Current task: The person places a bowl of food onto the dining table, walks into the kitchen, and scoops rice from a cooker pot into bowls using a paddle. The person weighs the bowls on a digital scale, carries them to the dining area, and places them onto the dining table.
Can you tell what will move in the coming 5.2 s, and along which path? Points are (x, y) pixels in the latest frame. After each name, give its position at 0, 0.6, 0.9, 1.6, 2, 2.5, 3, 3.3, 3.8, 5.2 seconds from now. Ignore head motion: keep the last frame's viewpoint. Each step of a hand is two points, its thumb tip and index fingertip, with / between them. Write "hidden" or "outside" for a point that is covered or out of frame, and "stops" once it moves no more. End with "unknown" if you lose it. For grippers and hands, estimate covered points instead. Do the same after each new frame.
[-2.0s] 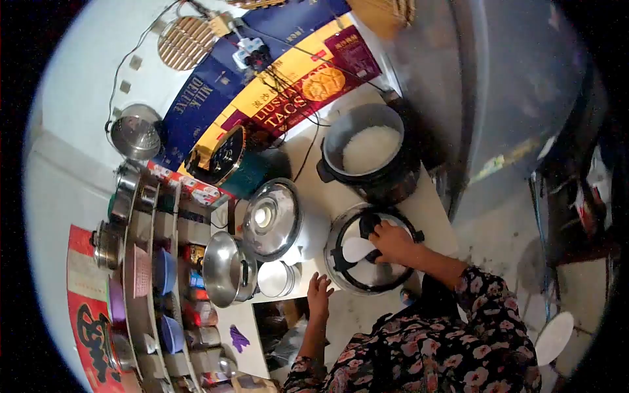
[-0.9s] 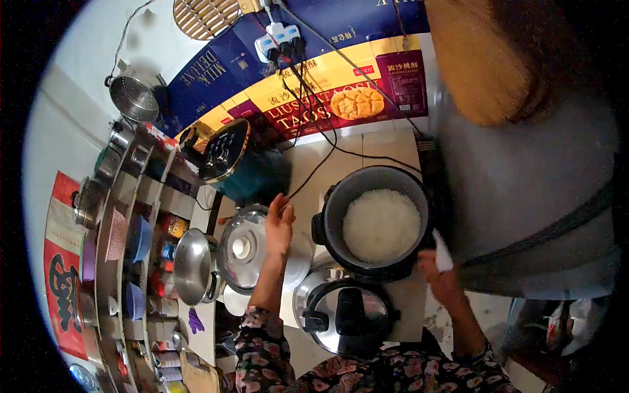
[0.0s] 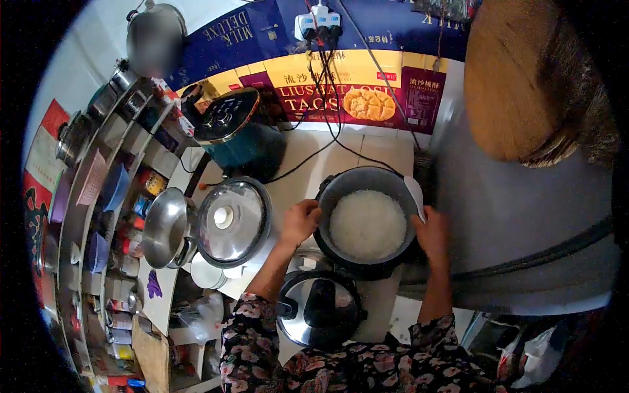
white rice paddle: (416, 196) (420, 194) (422, 195) (426, 193) (444, 225) (424, 280) (412, 233) (429, 171) (427, 161) (169, 272)
grey inner pot of rice: (367, 216) (367, 215) (368, 216) (362, 211) (362, 211) (362, 211) (362, 211) (362, 211) (366, 192) (160, 328)
left hand: (318, 208)/(318, 203) (317, 208)/(320, 203) (318, 209)/(319, 205) (309, 217)/(312, 214) (264, 278)/(267, 267) (243, 370)/(245, 363) (240, 322)/(244, 314) (273, 250)/(278, 241) (313, 193)/(310, 192) (131, 339)/(134, 344)
right hand: (416, 215)/(422, 210) (417, 216)/(422, 214) (418, 216)/(425, 209) (420, 214)/(425, 212) (431, 245)/(426, 242) (413, 289)/(410, 286) (400, 252)/(399, 250) (416, 203)/(420, 201) (419, 190)/(427, 188) (174, 309)/(182, 305)

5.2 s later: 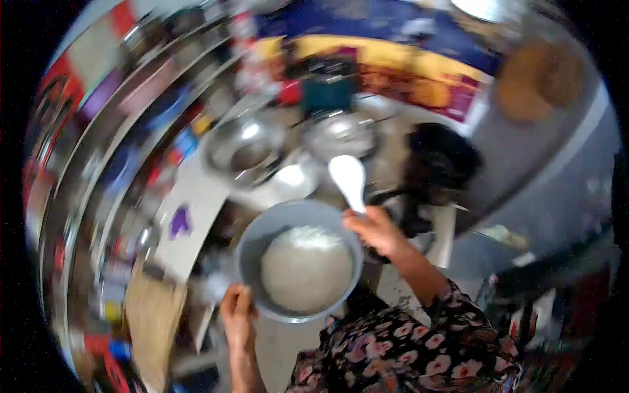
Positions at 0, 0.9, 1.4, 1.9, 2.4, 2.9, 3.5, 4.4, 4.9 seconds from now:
white rice paddle: (350, 184) (180, 241) (149, 275) (183, 269) (265, 227) (354, 190) (261, 238) (145, 303) (153, 314)
grey inner pot of rice: (299, 260) (197, 295) (163, 315) (160, 318) stops
white dark-rimmed bowl: (294, 181) (294, 181) (294, 181) (294, 181) (294, 181) (311, 176) (203, 270) (147, 361) (145, 361)
left hand: (246, 288)/(248, 296) (191, 330)/(193, 330) (161, 344)/(162, 344) (167, 328)/(169, 327) (259, 227)/(257, 224) (304, 190)/(299, 181) (216, 290)/(210, 277) (160, 370)/(160, 366) (152, 372)/(150, 371)
right hand: (348, 222)/(347, 221) (194, 257)/(193, 254) (158, 288)/(162, 286) (191, 278)/(193, 276) (275, 242)/(276, 236) (347, 204)/(348, 198) (260, 261)/(259, 256) (152, 311)/(155, 306) (155, 308)/(156, 307)

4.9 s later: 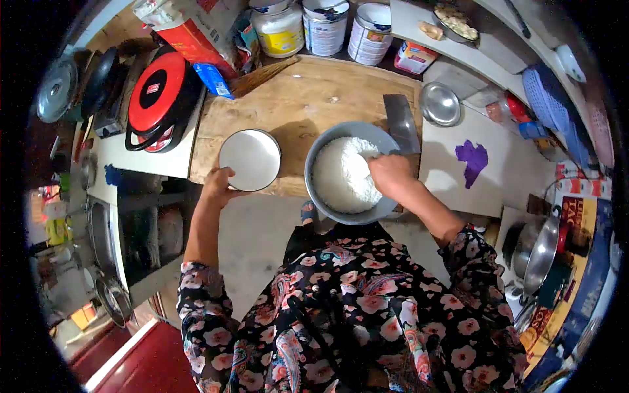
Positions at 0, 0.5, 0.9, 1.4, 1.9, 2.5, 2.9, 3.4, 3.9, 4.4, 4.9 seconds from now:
white rice paddle: (362, 163) (352, 161) (348, 166) (344, 173) (343, 170) (370, 162) (334, 177) (340, 187) (370, 144) (357, 162) (342, 187)
white dark-rimmed bowl: (250, 160) (283, 186) (286, 184) (287, 184) (279, 189) (286, 194) (314, 194) (300, 194) (283, 194) (268, 193) (278, 187)
left hand: (232, 176)/(224, 156) (274, 207)/(275, 192) (280, 202)/(285, 190) (281, 203)/(284, 189) (267, 205)/(274, 191) (269, 205)/(260, 197) (291, 197)/(288, 182) (278, 204)/(283, 186) unknown
right hand: (379, 173)/(380, 172) (363, 170)/(364, 170) (356, 173)/(356, 169) (348, 175)/(348, 168) (353, 173)/(352, 167) (395, 170)/(392, 166) (376, 184)/(371, 175) (370, 191)/(362, 183) (398, 165)/(392, 159) (377, 168)/(376, 164) (359, 188)/(356, 183)

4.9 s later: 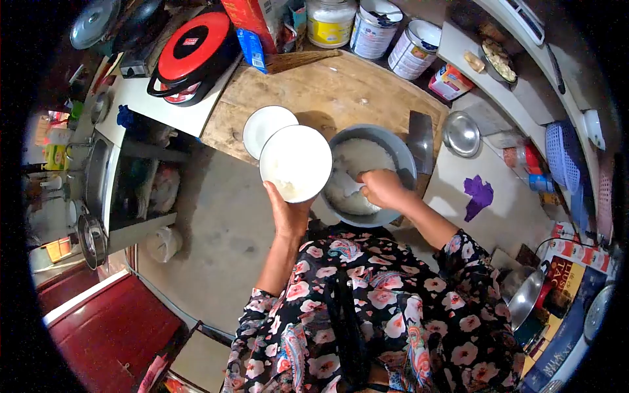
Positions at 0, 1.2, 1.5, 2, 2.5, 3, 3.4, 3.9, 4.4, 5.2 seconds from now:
white rice paddle: (352, 185) (344, 161) (362, 151) (389, 164) (382, 164) (380, 153) (379, 153) (382, 156) (371, 151) (353, 168)
white dark-rimmed bowl: (296, 163) (315, 174) (300, 171) (208, 126) (213, 125) stops
white dark-rimmed bowl: (268, 131) (268, 131) (268, 131) (268, 131) (268, 131) (268, 132) (235, 152) (249, 155) (295, 126) (283, 131)
left hand: (261, 182)/(280, 164) (282, 185)/(288, 174) (265, 186)/(278, 173) (190, 144)/(203, 137) (246, 141)/(253, 148) (253, 149)/(248, 137) (236, 178)/(243, 164) (264, 172)/(273, 156) (303, 151)/(307, 138) (291, 157)/(295, 139)
right hand: (368, 190)/(366, 184) (386, 177)/(373, 166) (390, 180)/(384, 166) (408, 190)/(406, 178) (403, 178)/(400, 170) (401, 165)/(400, 162) (399, 166)/(397, 161) (401, 165)/(399, 162) (377, 164)/(377, 161) (369, 175)/(367, 170)

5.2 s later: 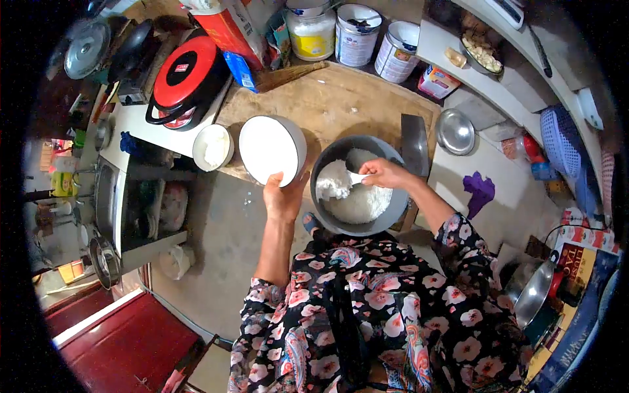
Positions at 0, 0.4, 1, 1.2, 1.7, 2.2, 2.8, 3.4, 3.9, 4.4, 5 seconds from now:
white rice paddle: (347, 178) (367, 171) (339, 166) (347, 163) (382, 148) (375, 175) (375, 182) (358, 203) (352, 204) (342, 192) (353, 194)
white dark-rimmed bowl: (272, 150) (277, 153) (321, 163) (316, 163) (302, 101) (315, 109) stops
white dark-rimmed bowl: (255, 158) (255, 158) (255, 158) (255, 158) (255, 158) (255, 158) (263, 159) (270, 173) (274, 174) (277, 172) (267, 169)
left hand: (282, 174)/(286, 156) (267, 174)/(263, 163) (283, 178)/(298, 167) (279, 178)/(296, 167) (282, 116)/(294, 113) (305, 125)/(316, 134) (272, 178)/(273, 174) (277, 194)/(284, 174) (282, 196)/(288, 177) (278, 191)/(285, 176) (248, 193)/(258, 177)
right hand: (363, 183)/(361, 178) (388, 182)/(386, 176) (370, 174)/(365, 166) (371, 177)/(367, 165) (408, 177)/(402, 167) (396, 192)/(395, 181) (394, 190)/(394, 185) (374, 212)/(373, 207) (361, 210)/(361, 203) (350, 196)/(351, 191) (371, 200)/(371, 188)

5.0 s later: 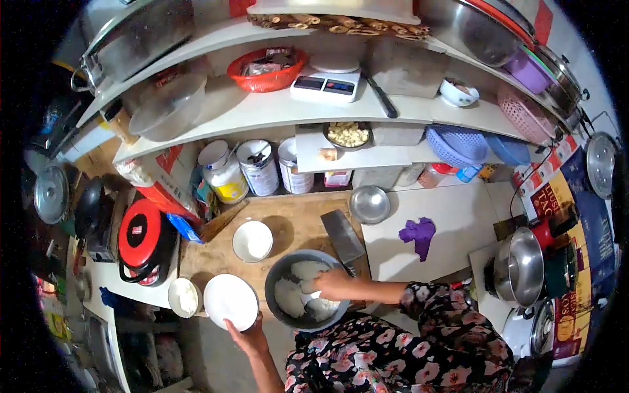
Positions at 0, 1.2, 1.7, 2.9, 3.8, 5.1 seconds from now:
white dark-rimmed bowl: (231, 302) (201, 341) (207, 316) (336, 64) stops
white digital kitchen scale: (328, 78) (341, 95) (338, 91) (336, 98) stops
left hand: (224, 323)/(229, 310) (184, 357)/(177, 355) (186, 331)/(188, 315) (291, 48)/(291, 69) (241, 106)/(246, 112) (300, 34)/(294, 35)
right hand: (322, 294)/(318, 285) (366, 129)/(353, 104) (356, 132)/(359, 95) (358, 125)/(361, 99) (345, 126)/(350, 105) (394, 102)/(400, 80)

